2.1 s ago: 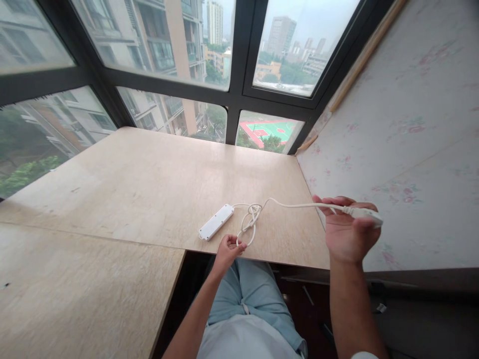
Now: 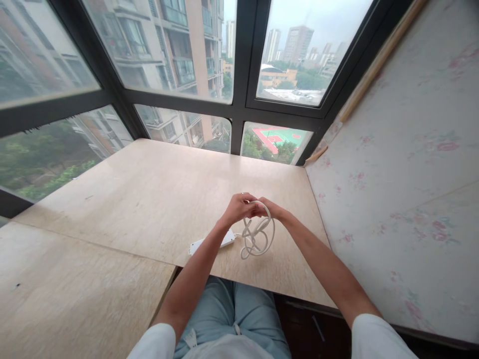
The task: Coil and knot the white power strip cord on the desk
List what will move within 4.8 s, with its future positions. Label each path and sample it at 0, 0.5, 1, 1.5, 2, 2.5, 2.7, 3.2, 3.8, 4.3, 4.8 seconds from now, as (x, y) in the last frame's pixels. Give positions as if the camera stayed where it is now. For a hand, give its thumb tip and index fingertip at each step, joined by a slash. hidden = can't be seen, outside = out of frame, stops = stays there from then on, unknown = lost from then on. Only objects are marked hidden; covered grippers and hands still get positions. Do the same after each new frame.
white power strip with cord: (223, 239) (205, 246) (205, 250) (202, 251) (202, 247) (220, 235) (220, 236) (185, 211) (189, 228) (200, 243) (200, 248)
left hand: (263, 205)/(259, 207) (252, 201)/(252, 207) unknown
right hand: (248, 216)/(250, 218) (258, 206)/(256, 213) (244, 224)/(242, 210) (323, 193)/(318, 189) (272, 221)/(270, 224) (246, 231)/(247, 237) (264, 219)/(262, 224) (307, 212)/(313, 214) (280, 215)/(279, 219) (209, 246)/(208, 248) (189, 240)/(191, 240)

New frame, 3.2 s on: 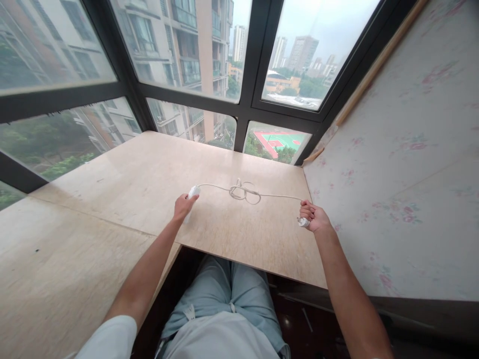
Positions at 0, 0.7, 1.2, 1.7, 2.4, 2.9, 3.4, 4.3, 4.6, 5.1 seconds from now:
white power strip with cord: (193, 193) (195, 210) (205, 223) (204, 228) (202, 230) (204, 233) (198, 235) (198, 228) (199, 226) (201, 223)
left hand: (198, 196)/(193, 201) (193, 197)/(195, 202) (205, 211)/(207, 214) (205, 216)/(205, 221) (194, 216)/(193, 216) (204, 210)/(198, 204) (213, 202)/(206, 200) (211, 197)/(211, 192) (212, 193)/(213, 189) (211, 191)/(211, 186)
right hand: (302, 201)/(307, 203) (278, 203)/(277, 207) (214, 223)/(213, 226) (197, 217)/(198, 218) (198, 205)/(200, 204) (206, 214)/(209, 210) (200, 219)/(207, 209) (212, 202)/(212, 195) (208, 195)/(208, 189) (208, 197)/(205, 194)

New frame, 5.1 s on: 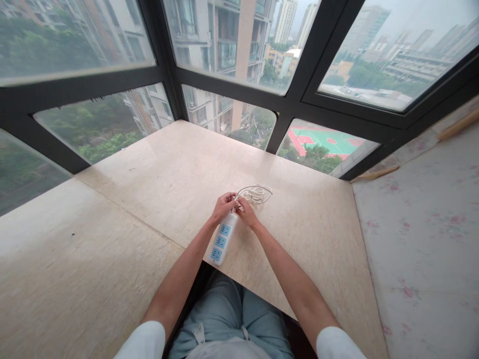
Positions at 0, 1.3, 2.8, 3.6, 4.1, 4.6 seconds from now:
white power strip with cord: (222, 238) (226, 251) (209, 244) (209, 233) (255, 212) (208, 236)
left hand: (239, 203)/(239, 196) (253, 198)/(254, 201) (244, 200)/(246, 202) (245, 191)/(245, 191) (251, 201)/(258, 202) (256, 204)/(264, 202)
right hand: (233, 207)/(231, 202) (269, 236)/(258, 232) (266, 183)/(269, 189) (267, 194)/(268, 200) (292, 207)/(289, 202) (309, 219)/(304, 210)

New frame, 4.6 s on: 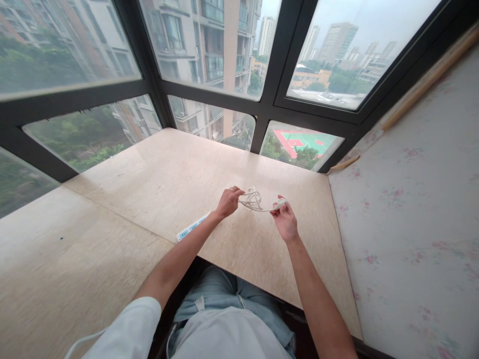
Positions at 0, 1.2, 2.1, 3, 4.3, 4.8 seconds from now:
white power strip with cord: (193, 227) (196, 229) (188, 233) (181, 235) hidden (185, 236)
left hand: (237, 197)/(245, 195) (246, 212)/(243, 213) (228, 208)/(229, 214) (221, 200)/(219, 205) unknown
right hand: (281, 204)/(278, 197) (249, 212)/(250, 218) (262, 217)/(259, 199) (243, 213)/(238, 219) (263, 232)/(264, 223) (267, 232)/(265, 227)

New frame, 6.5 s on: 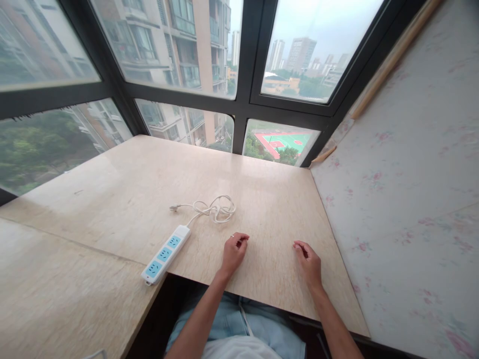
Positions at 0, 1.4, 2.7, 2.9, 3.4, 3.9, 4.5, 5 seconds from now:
left hand: (244, 241)/(249, 240) (243, 244)/(249, 243) (244, 244)/(249, 244) (244, 244)/(249, 244) (244, 242)/(249, 241) (244, 241)/(249, 241) (244, 247)/(250, 245) (239, 251)/(245, 249)
right hand: (297, 246)/(294, 243) (296, 247)/(293, 243) (296, 250)/(294, 247) (297, 250)/(294, 247) (296, 250)/(293, 247) (296, 249)/(292, 247) (295, 250)/(293, 247) (287, 256)/(284, 254)

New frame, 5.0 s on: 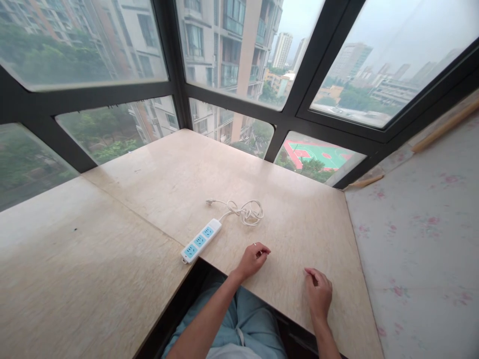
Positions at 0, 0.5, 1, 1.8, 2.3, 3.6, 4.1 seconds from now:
white power strip with cord: (201, 240) (201, 240) (201, 240) (201, 240) (201, 240) (196, 229) (193, 231)
left hand: (263, 255)/(270, 255) (262, 257)/(269, 257) (263, 258)/(269, 258) (263, 258)/(270, 258) (256, 258)/(262, 258) (200, 230)/(199, 220) (233, 214)/(231, 212)

